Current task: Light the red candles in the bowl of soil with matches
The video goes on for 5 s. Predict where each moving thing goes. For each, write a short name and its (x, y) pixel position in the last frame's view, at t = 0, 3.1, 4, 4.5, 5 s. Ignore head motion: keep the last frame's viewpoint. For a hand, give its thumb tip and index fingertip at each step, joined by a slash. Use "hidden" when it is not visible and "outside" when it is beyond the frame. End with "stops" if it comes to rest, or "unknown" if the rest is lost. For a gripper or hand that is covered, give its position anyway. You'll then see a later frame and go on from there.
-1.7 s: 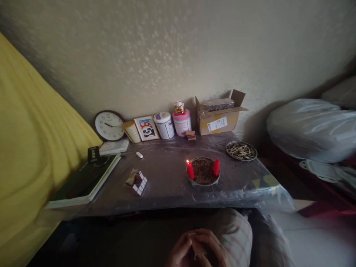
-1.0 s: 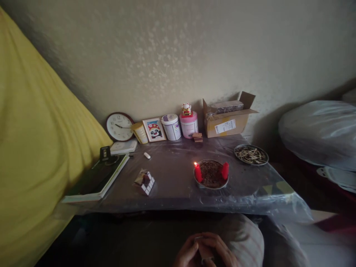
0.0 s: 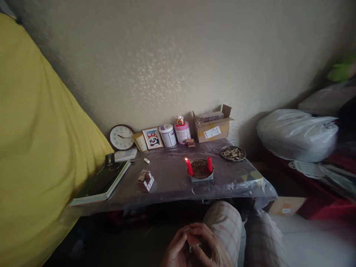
small brown matchbox: (193, 240) hidden hidden (200, 216) (202, 217)

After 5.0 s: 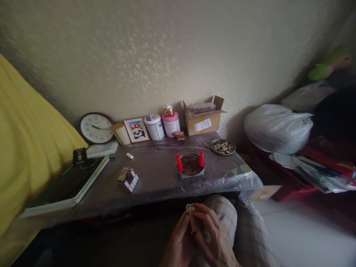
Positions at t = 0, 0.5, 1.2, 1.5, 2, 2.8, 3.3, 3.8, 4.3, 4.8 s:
small brown matchbox: (193, 218) (189, 227) (189, 235) (189, 239) (191, 241) (184, 226) (182, 221) (183, 212) (184, 197) (184, 198)
wooden match: hidden hidden hidden hidden hidden (198, 214) (193, 218) (184, 215) hidden hidden
left hand: (188, 214)/(194, 209) (184, 218)/(191, 212) (187, 222)/(195, 222) (187, 224)/(195, 224) (190, 227)/(196, 218) (182, 213)/(188, 217) (181, 209)/(183, 209) (181, 202)/(185, 200) (178, 199)/(181, 191) (181, 199)/(182, 191)
right hand: (200, 228)/(193, 215) (201, 214)/(194, 214) (197, 221)/(199, 232) (198, 224)/(198, 235) (198, 228)/(198, 233) (203, 210)/(198, 213) (199, 219)/(192, 222) (191, 211)/(184, 214) (192, 195)/(187, 196) (194, 196)/(188, 196)

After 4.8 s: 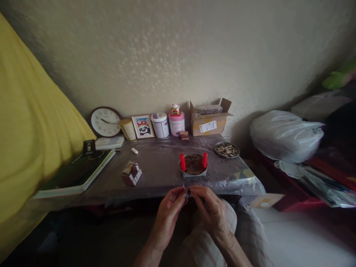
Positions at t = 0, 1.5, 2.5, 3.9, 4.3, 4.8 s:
small brown matchbox: (186, 195) (179, 180) (165, 190) (161, 187) stops
wooden match: hidden (200, 170) (208, 158) (187, 154) stops
left hand: (183, 196)/(185, 189) (173, 182)/(178, 179) (162, 188)/(165, 186) (157, 187)/(160, 186) stops
right hand: (196, 195)/(190, 193) (203, 172)/(199, 172) (212, 161)/(210, 164) (191, 155)/(192, 157) (189, 154)/(190, 157) (189, 154)/(189, 157)

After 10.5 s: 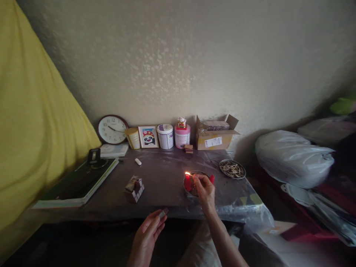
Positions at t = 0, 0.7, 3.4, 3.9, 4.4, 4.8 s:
small brown matchbox: (164, 213) (164, 213) (180, 242) (177, 236) (177, 239) (180, 255)
wooden match: (190, 174) hidden (228, 170) stops

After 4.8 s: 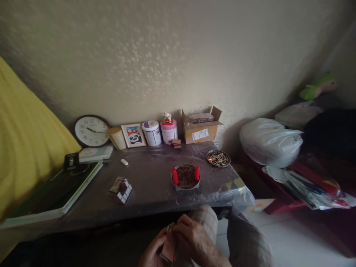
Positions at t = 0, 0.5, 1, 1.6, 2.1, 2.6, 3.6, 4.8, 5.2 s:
small brown matchbox: (169, 245) (167, 253) (168, 254) (165, 243) (170, 238) (178, 236) (189, 240) (187, 233) (184, 226)
wooden match: hidden hidden hidden (195, 206) (173, 249) (177, 255) (194, 236) (206, 227) (207, 203)
left hand: (167, 233)/(171, 227) (169, 236)/(173, 236) (168, 236)/(175, 236) (163, 229)/(170, 225) (169, 227)/(173, 223) (173, 227)/(177, 219) (183, 243)/(185, 230) (180, 236)/(183, 224) (177, 229)/(182, 220)
right hand: (176, 232)/(171, 235) (178, 237)/(179, 244) (186, 241)/(183, 245) (196, 210)/(194, 211) (178, 250)/(176, 252) (183, 255)/(181, 260) (203, 243)/(194, 244) (212, 239)/(206, 238) (211, 208)/(207, 206)

